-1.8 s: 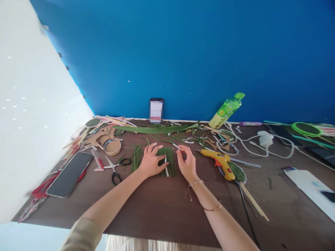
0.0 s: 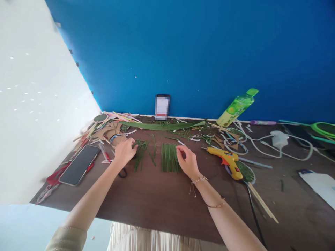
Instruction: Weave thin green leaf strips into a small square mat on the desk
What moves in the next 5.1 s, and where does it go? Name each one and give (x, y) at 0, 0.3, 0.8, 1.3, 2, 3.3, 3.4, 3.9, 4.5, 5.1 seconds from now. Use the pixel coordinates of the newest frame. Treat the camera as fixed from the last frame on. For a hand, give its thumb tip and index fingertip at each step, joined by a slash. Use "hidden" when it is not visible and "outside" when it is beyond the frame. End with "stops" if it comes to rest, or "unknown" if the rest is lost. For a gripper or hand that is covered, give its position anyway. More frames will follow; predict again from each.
yellow hot glue gun: (228, 159) (228, 159) (228, 159) (228, 159) (228, 159) (228, 159) (228, 159) (226, 157) (234, 153) (230, 152)
thin green leaf strip: hidden hidden hidden hidden (178, 140) (180, 148) (180, 148) hidden hidden (180, 151)
left hand: (136, 146)/(135, 143) (119, 146)/(121, 144) (124, 146)/(123, 142) (137, 145)/(133, 141) (158, 160)/(162, 152) (175, 168)/(178, 158) stops
right hand: (178, 150)/(175, 149) (179, 149)/(176, 149) (179, 150)/(176, 149) (177, 150)/(175, 149) (183, 146)/(183, 146) (191, 148)/(184, 150) (190, 149)/(184, 150) (223, 155)/(230, 153) (229, 157)/(243, 159) (187, 150)/(182, 149)

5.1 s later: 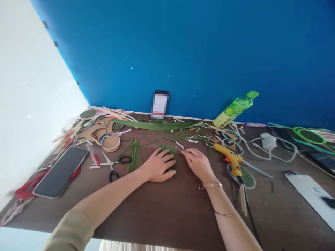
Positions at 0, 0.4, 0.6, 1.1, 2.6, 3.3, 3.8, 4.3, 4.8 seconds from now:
left hand: (174, 172)/(176, 161) (174, 172)/(176, 161) (174, 171)/(175, 161) (175, 171)/(176, 161) (174, 171)/(173, 163) (173, 170)/(173, 163) (173, 170)/(171, 163) stops
right hand: (185, 153)/(179, 151) (186, 155)/(179, 154) (187, 156)/(178, 154) (184, 154)/(179, 155) (184, 159)/(177, 159) (181, 156)/(177, 158) (179, 157)/(175, 158) stops

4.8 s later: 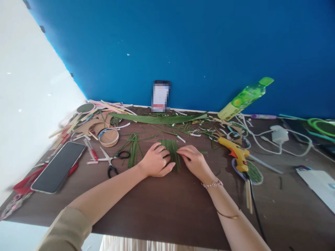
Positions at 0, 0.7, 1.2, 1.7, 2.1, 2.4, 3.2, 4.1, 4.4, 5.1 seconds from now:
left hand: (174, 164)/(170, 159) (174, 163)/(168, 160) (174, 163)/(168, 159) (173, 164)/(170, 159) (172, 168)/(166, 155) (171, 172)/(167, 153) (171, 171)/(166, 164) (169, 161)/(164, 162) stops
right hand: (182, 153)/(175, 154) (181, 152)/(177, 152) (180, 151)/(178, 154) (179, 152)/(177, 154) (185, 153)/(182, 154) (183, 153)/(180, 154) stops

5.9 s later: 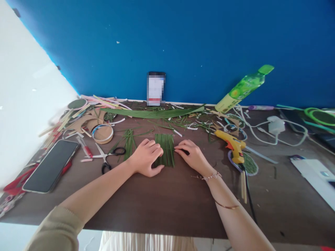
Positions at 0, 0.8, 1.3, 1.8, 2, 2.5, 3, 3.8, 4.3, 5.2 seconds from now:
left hand: (163, 165)/(159, 156) (160, 156)/(155, 157) (158, 157)/(155, 157) (157, 157)/(156, 156) (158, 157)/(157, 155) (154, 153)/(151, 157) (150, 150)/(150, 149) (152, 145)/(150, 144) stops
right hand: (176, 148)/(174, 150) (179, 149)/(178, 150) (178, 148)/(178, 151) (178, 148)/(178, 150) (178, 148)/(178, 150) (176, 149)/(176, 151) (175, 149)/(175, 151) (179, 145)/(180, 147) stops

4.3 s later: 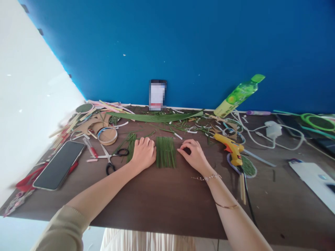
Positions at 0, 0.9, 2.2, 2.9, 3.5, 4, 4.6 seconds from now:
thin green leaf strip: (166, 149) (167, 148) (166, 141) stops
left hand: (154, 147)/(152, 147) (154, 146)/(151, 146) (154, 148)/(155, 139) (157, 148)/(156, 138) (157, 146)/(155, 137) (157, 147)/(156, 138) (154, 143)/(156, 141)
right hand: (178, 147)/(181, 150) (177, 146)/(181, 150) (175, 147)/(173, 141) (174, 146)/(176, 139) (174, 146)/(175, 139) (177, 145)/(176, 137) (185, 140)/(180, 140)

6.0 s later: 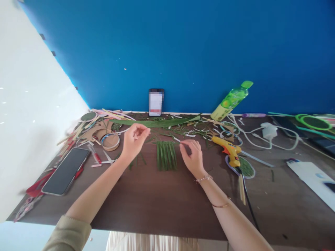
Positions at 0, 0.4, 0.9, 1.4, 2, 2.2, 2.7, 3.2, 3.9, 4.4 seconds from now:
thin green leaf strip: (151, 132) (169, 151) (175, 147) stops
left hand: (150, 129)/(146, 130) (167, 147)/(163, 147) (168, 151)/(166, 151) (174, 172)/(175, 160) (174, 173)/(174, 162) (174, 175)/(176, 163) (175, 176)/(176, 163) (173, 170)/(174, 155) (174, 172)/(174, 159) (173, 171)/(173, 159)
right hand: (182, 145)/(180, 144) (171, 153)/(170, 153) (180, 147)/(178, 146) (181, 147)/(177, 148) (182, 148)/(177, 148) (181, 147)/(178, 148) (181, 147)/(177, 147) (182, 146)/(178, 147) (179, 147)/(177, 149) (178, 147)/(177, 149)

